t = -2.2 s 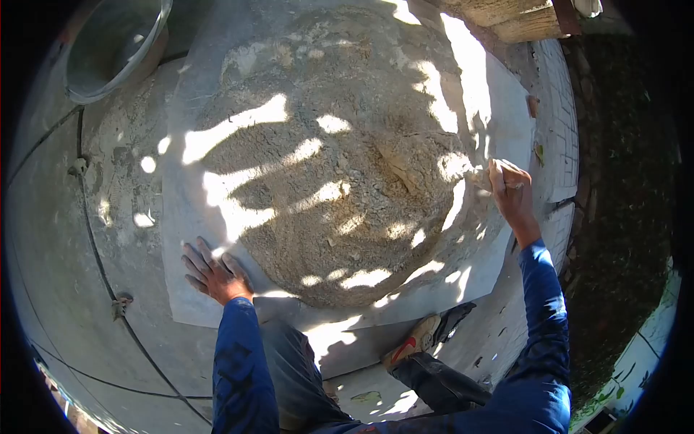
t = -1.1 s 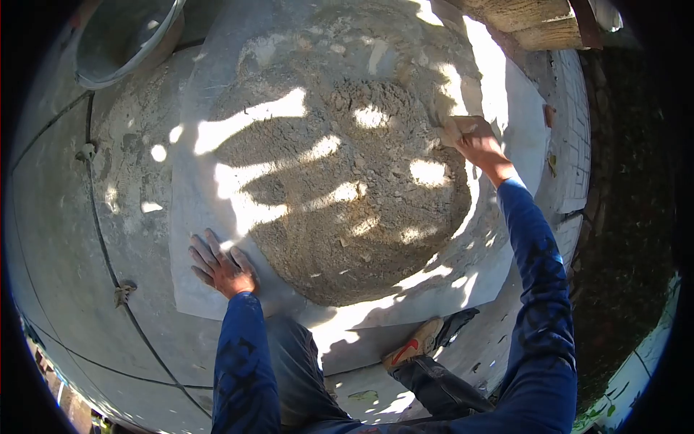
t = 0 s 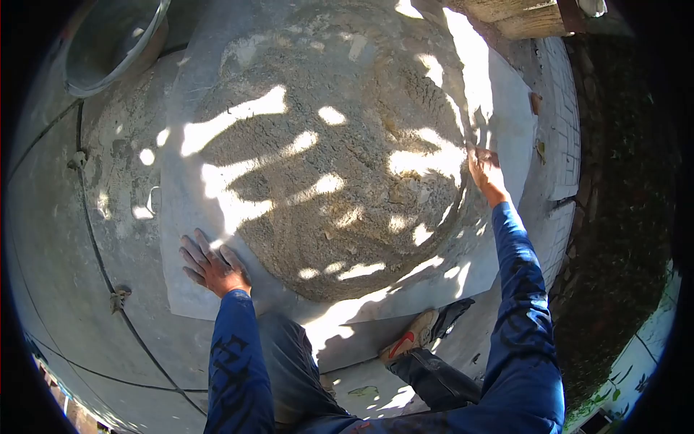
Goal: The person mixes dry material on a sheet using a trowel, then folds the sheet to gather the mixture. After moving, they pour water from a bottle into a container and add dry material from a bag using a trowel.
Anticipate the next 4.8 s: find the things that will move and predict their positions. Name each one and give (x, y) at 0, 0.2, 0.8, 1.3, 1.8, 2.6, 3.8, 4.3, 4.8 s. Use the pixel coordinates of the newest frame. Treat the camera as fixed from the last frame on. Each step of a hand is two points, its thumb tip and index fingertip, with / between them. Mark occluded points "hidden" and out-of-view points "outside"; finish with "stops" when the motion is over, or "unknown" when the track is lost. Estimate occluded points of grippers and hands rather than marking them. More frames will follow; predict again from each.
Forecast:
metal trowel with wooden handle: (455, 139) (461, 160) (459, 85) (416, 117) (481, 184) (455, 179) (447, 239) (434, 214) (471, 265)
right hand: (469, 152)/(471, 151) (475, 177)/(478, 173) (506, 112)/(505, 122) (440, 131)/(445, 130) (511, 207)/(510, 212) (461, 187)/(460, 186) (455, 242)/(448, 244) (446, 251)/(443, 257) (466, 290)/(464, 295)

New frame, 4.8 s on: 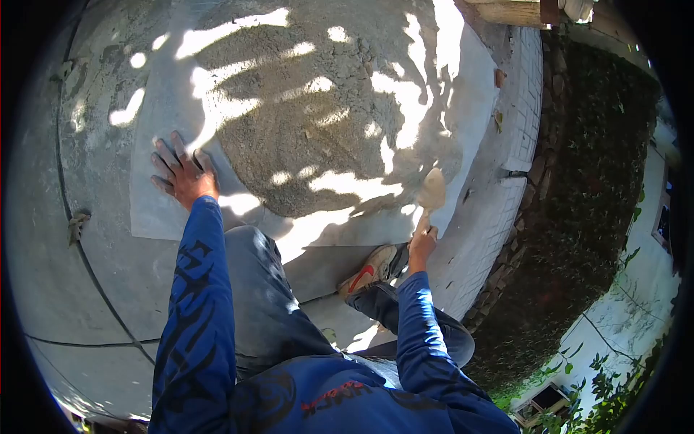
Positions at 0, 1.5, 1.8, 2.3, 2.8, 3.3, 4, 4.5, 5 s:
metal trowel with wooden handle: (430, 197) (436, 179) (386, 178) (407, 118) (434, 165) (354, 213) (394, 113) (446, 140) (377, 181)
right hand: (426, 220)/(423, 226) (436, 195)/(430, 201) (402, 172)/(392, 182) (417, 148)/(408, 156) (427, 206)/(426, 204) (369, 218)/(363, 222) (406, 142)/(398, 151) (432, 180)/(441, 181) (393, 181)/(389, 185)

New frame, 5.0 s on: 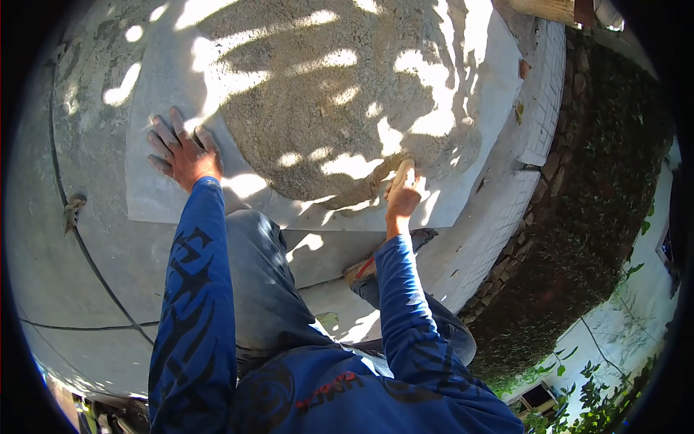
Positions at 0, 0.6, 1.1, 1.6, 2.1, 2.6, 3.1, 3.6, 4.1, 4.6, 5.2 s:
metal trowel with wooden handle: (395, 167) (430, 90) (484, 144) (477, 139) (468, 93) (463, 82) (459, 150) (427, 106) (478, 104) (384, 188) (393, 85)
left hand: (197, 128)/(174, 109) (199, 127)/(177, 108) (197, 127)/(176, 109) (191, 137)/(165, 131) (196, 128)/(174, 113) (197, 127)/(174, 114) (196, 127)/(175, 108) stops
right hand: (412, 168)/(407, 172) (438, 134)/(432, 139) (472, 176)/(476, 174) (473, 157)/(472, 159) (465, 114)/(460, 113) (464, 146)/(473, 136) (452, 167)/(448, 171) (428, 120)/(427, 116) (465, 161)/(475, 154) (418, 177)/(414, 177) (413, 123)/(396, 126)

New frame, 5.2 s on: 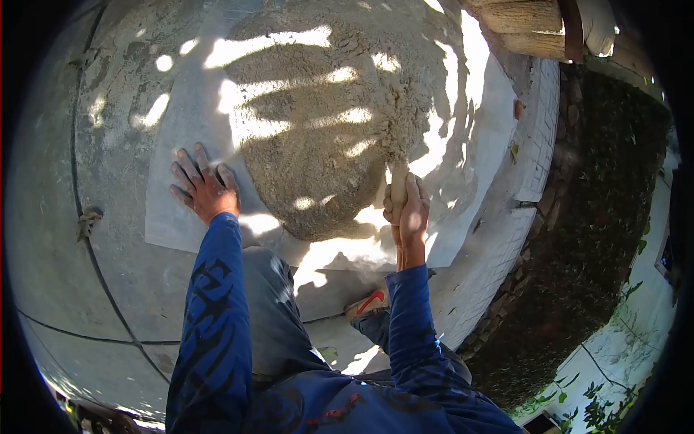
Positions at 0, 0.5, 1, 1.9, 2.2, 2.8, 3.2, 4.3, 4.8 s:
metal trowel with wooden handle: (397, 141) (447, 113) (466, 119) (474, 149) (463, 197) (453, 218) (448, 251) (454, 243) (452, 259)
white mixing sheet: (334, 117) (334, 117) (334, 117) (334, 117) (334, 117) (345, 115) (362, 126) (395, 137) (397, 148)
right hand: (413, 175)/(399, 177) (450, 160)/(456, 156) (457, 171)/(474, 162) (473, 195)/(484, 186) (451, 231)/(458, 223) (446, 251)/(447, 246) (431, 268)/(435, 264) (445, 273)/(448, 267) (440, 278)/(443, 278)

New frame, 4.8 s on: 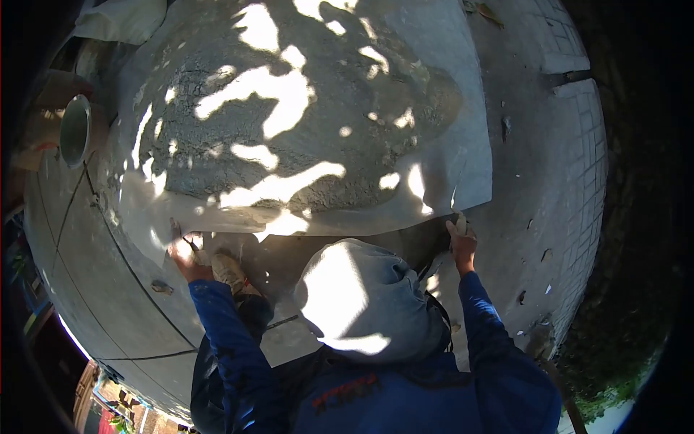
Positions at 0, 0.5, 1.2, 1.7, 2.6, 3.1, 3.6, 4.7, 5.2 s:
metal trowel with wooden handle: (458, 190) (475, 184) outside (526, 43) (510, 125) (502, 152) (497, 150) (297, 184) (253, 155)
white mixing sheet: (298, 109) (295, 104) (242, 97) (246, 98) (253, 106) (239, 122) (226, 120) (239, 104) (230, 107)
left hand: (175, 226)/(188, 228) (172, 249)/(179, 234) (172, 216)/(173, 212) (162, 218)/(167, 218) (150, 207)/(155, 200) (129, 271)/(135, 264) (119, 165)/(113, 165) (130, 127)/(131, 128) (124, 118)/(126, 118)
right hand: (448, 223)/(458, 221) (446, 197)/(449, 201) (328, 75)/(342, 63) (428, 106)/(453, 95) (469, 159)/(479, 160) (479, 187)/(482, 184) (505, 197)/(514, 182) (304, 241)/(314, 230) (259, 211)/(275, 201)

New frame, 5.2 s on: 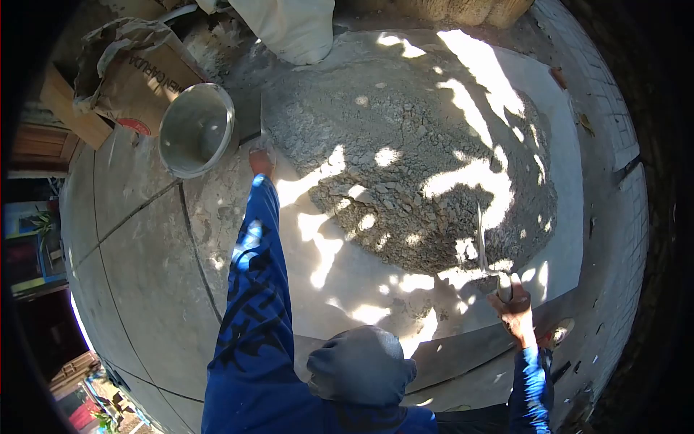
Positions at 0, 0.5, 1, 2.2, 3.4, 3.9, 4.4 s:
metal trowel with wooden handle: (484, 247) (399, 237) (398, 243) (334, 167) (272, 95) (353, 127) (352, 150)
white mixing sheet: (418, 182) (417, 185) (417, 183) (392, 163) stops
left hand: (266, 143)/(265, 143) (270, 136)/(268, 137) (275, 137)/(268, 128) (275, 220)/(262, 223) (277, 232)/(267, 233) (272, 220)/(259, 222) (274, 220)/(259, 219)
right hand: (492, 299)/(501, 291) (424, 284)/(439, 258) (412, 291)/(427, 275) (321, 179)/(328, 181) (261, 107)/(268, 114) (355, 141)/(349, 150) (352, 189)/(344, 195)

